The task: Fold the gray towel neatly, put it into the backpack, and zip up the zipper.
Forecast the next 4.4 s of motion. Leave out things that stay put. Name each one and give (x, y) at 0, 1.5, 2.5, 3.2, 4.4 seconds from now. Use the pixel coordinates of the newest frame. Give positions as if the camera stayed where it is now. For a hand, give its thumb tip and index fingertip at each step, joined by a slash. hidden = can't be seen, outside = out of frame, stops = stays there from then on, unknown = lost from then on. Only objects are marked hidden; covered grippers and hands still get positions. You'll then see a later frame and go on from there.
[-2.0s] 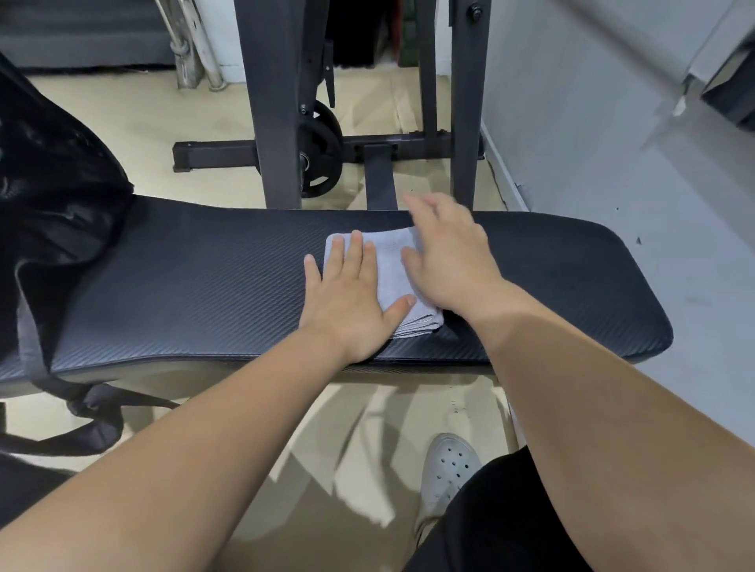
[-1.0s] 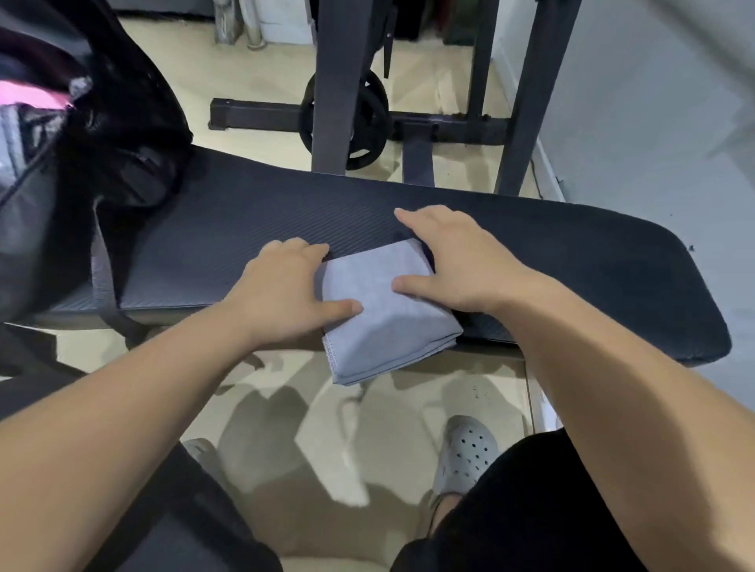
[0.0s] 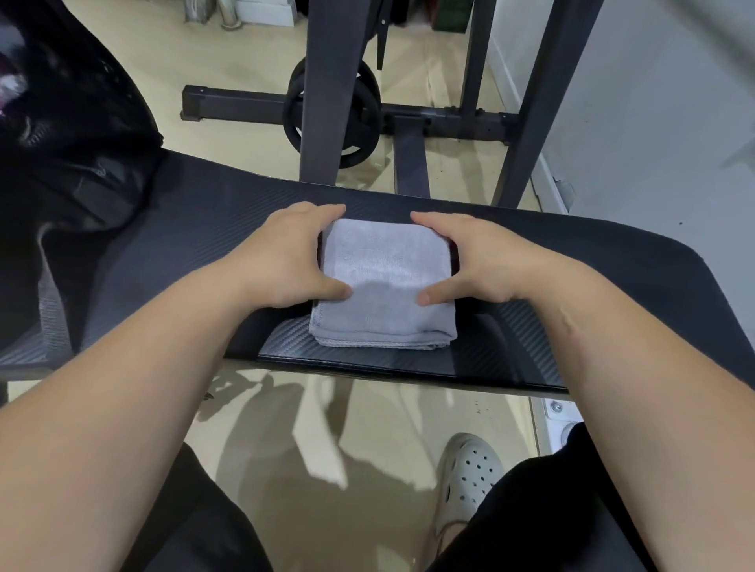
gray towel: (385, 284) (384, 285) (384, 285) (308, 318) outside
black backpack: (61, 147) (61, 147) (61, 147) (61, 147) (47, 183)
left hand: (352, 294)/(342, 207) (378, 271)/(346, 228) (379, 262)/(353, 221) (305, 328)/(295, 293) outside
right hand: (418, 302)/(413, 213) (395, 254)/(400, 225) (397, 257)/(399, 230) (317, 336)/(332, 298) outside

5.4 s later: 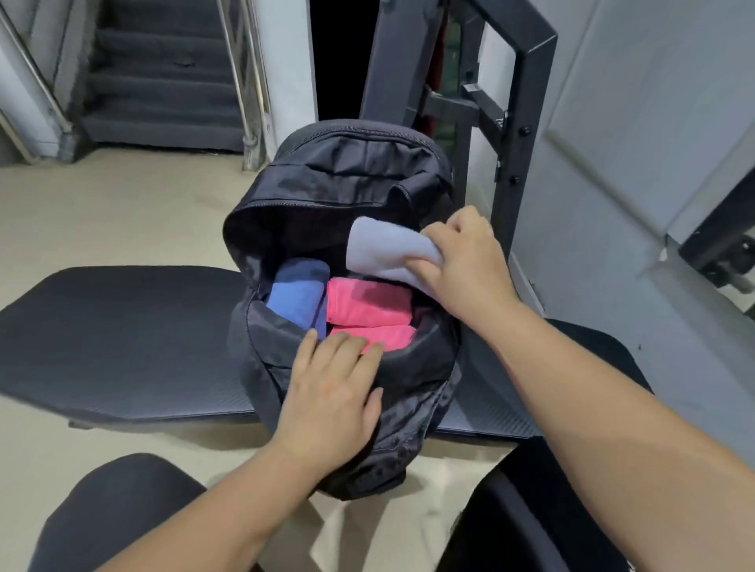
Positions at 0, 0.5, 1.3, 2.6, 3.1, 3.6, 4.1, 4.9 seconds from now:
gray towel: (392, 251) (363, 362) (320, 349) (307, 348) (285, 344) (348, 338) stops
black backpack: (348, 307) (358, 319) (363, 315) (359, 315) (357, 316) (363, 315) (364, 324) (340, 319)
left hand: (372, 393)/(370, 350) (330, 411)/(359, 388) (339, 397)/(350, 377) (333, 400)/(347, 388) (335, 402)/(352, 388) (333, 397)/(348, 382) (329, 402)/(344, 383) (374, 376)/(341, 370)
right hand: (412, 261)/(428, 246) (359, 355)/(364, 346) (349, 340)/(373, 333) (337, 350)/(340, 323) (349, 376)/(326, 380) (344, 333)/(348, 307) (270, 322)/(266, 306) (452, 291)/(451, 313)

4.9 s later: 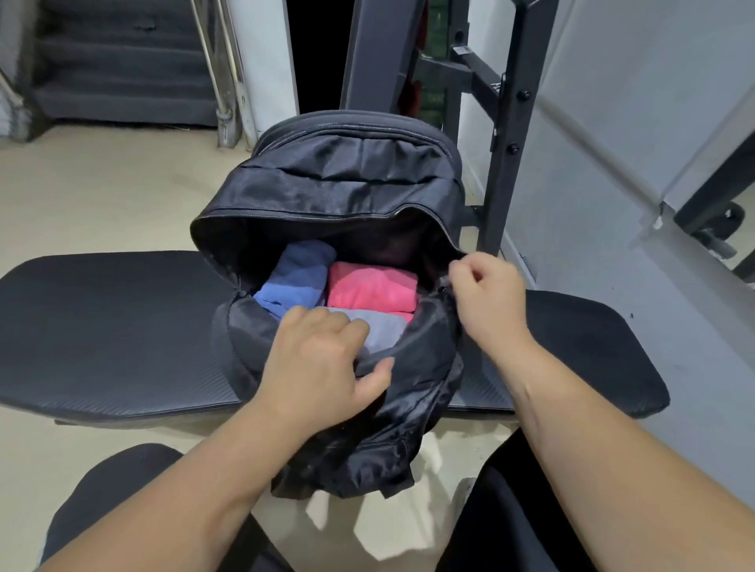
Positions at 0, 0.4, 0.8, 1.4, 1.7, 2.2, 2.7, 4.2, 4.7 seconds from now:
black backpack: (336, 301) (337, 296) (329, 294) (327, 270) (312, 269) (323, 285) (324, 292) (365, 270) (348, 269)
left hand: (383, 360)/(348, 355) (417, 363)/(401, 344) (403, 351)/(394, 332) (371, 300)/(381, 272) (402, 272)/(397, 250) (422, 299)/(419, 297) (398, 304)/(380, 317) (443, 237)/(437, 264) (400, 233)/(401, 259)
right hand: (458, 268)/(458, 290) (431, 297)/(424, 292) (419, 304)/(415, 318) (456, 268)/(463, 290) (427, 257)/(442, 284) (436, 297)/(451, 312) (405, 323)/(407, 302) (446, 281)/(464, 322) (412, 262)/(419, 260)

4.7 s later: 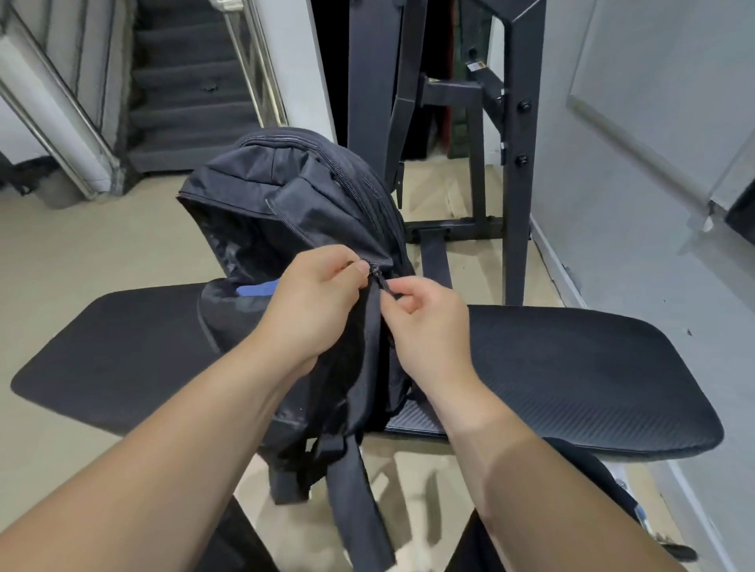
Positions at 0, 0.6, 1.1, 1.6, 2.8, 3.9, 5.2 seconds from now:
black backpack: (309, 301) (312, 297) (308, 304) (318, 300) (304, 323) (353, 307) (365, 315)
left hand: (359, 264)/(359, 290) (354, 255)/(342, 282) (359, 256)/(358, 286) (378, 285)/(374, 313) (309, 250)/(309, 285) (265, 283)/(273, 311) (247, 320)/(231, 346)
right hand: (377, 291)/(379, 289) (416, 264)/(416, 267) (379, 276)/(388, 284) (416, 283)/(427, 287) (353, 270)/(373, 272) (342, 239)/(348, 214) (247, 324)/(264, 318)

